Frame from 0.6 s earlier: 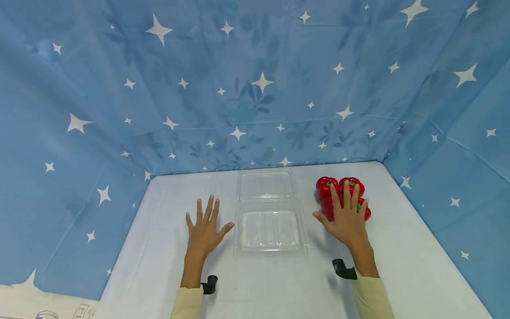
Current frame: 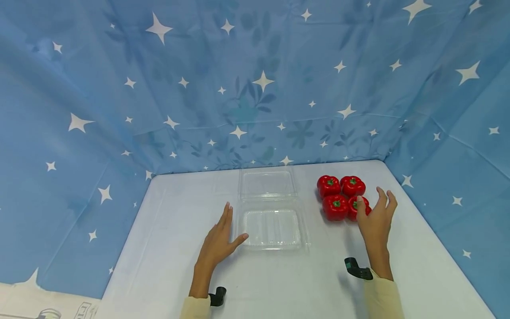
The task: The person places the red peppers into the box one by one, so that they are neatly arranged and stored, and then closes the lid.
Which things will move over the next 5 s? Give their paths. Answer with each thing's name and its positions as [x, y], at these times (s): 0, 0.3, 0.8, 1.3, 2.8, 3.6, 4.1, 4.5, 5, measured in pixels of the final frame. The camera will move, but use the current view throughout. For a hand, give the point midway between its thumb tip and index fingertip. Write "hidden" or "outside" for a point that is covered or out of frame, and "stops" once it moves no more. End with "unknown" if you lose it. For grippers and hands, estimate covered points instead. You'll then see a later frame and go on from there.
red bell pepper: [358, 208] [358, 208] [359, 207] [359, 207] [370, 207] [330, 195] [304, 193] [282, 202] [270, 214]
left hand: [242, 223] [247, 230] [250, 233] unknown
right hand: [374, 194] [378, 200] [369, 205] [367, 207] [380, 204] [338, 189] [311, 193] [288, 202] [271, 213]

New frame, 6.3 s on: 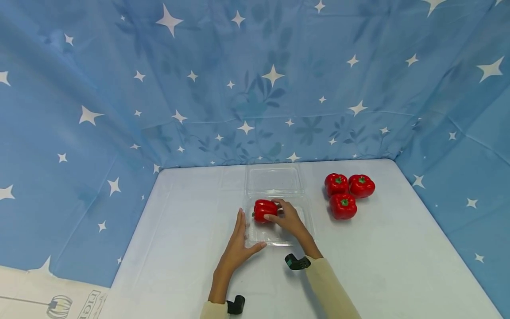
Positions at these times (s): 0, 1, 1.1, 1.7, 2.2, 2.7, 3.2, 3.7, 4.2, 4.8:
right hand: [272, 209] [268, 209] [268, 209] [272, 208] [298, 192] [343, 187] [353, 201] [351, 206] stops

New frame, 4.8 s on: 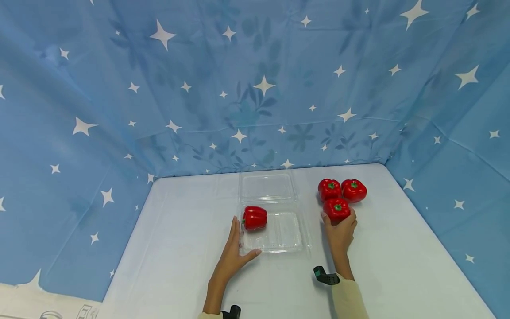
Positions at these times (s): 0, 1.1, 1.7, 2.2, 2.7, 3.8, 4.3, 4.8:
red bell pepper: [336, 210] [334, 208] [322, 204] [313, 202] [302, 203] [288, 211] [286, 212] [285, 214]
right hand: [341, 212] [339, 211] [329, 206] [321, 205] [310, 205] [294, 210] [292, 212] [290, 214]

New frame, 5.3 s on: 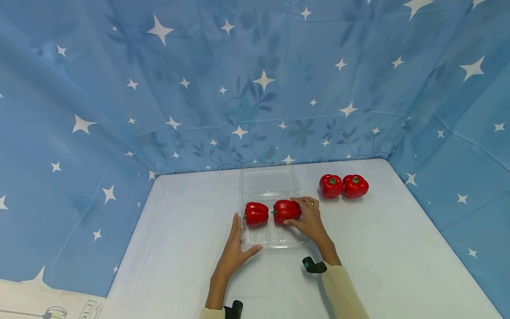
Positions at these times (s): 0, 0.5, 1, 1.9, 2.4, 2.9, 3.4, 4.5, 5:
red bell pepper: [355, 186] [355, 186] [355, 186] [355, 186] [355, 186] [355, 186] [356, 185] [361, 191] [366, 190]
right hand: [292, 211] [293, 211] [292, 212] [294, 210] [316, 197] [357, 190] [359, 188] [370, 191] [377, 191]

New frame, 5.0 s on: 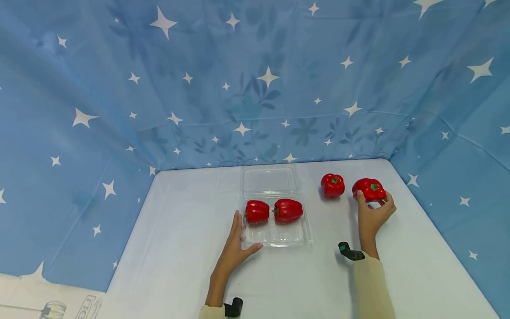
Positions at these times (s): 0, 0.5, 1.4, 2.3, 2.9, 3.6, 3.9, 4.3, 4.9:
red bell pepper: [369, 191] [364, 187] [343, 188] [308, 201] [286, 216] [270, 226] [266, 228] [264, 228] [262, 229]
right hand: [379, 191] [372, 188] [350, 188] [314, 200] [289, 216] [272, 227] [267, 228] stops

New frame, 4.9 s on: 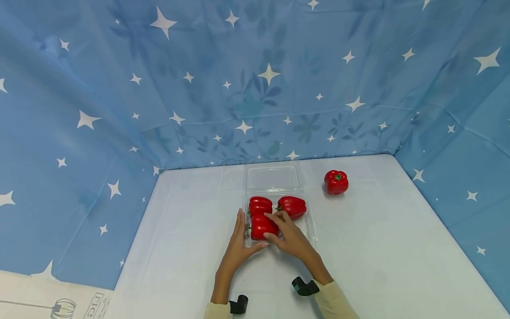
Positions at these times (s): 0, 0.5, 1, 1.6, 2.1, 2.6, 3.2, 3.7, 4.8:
right hand: [269, 227] [268, 227] [269, 227] [271, 228] [273, 227] [283, 218] [329, 190] [347, 182] [342, 182]

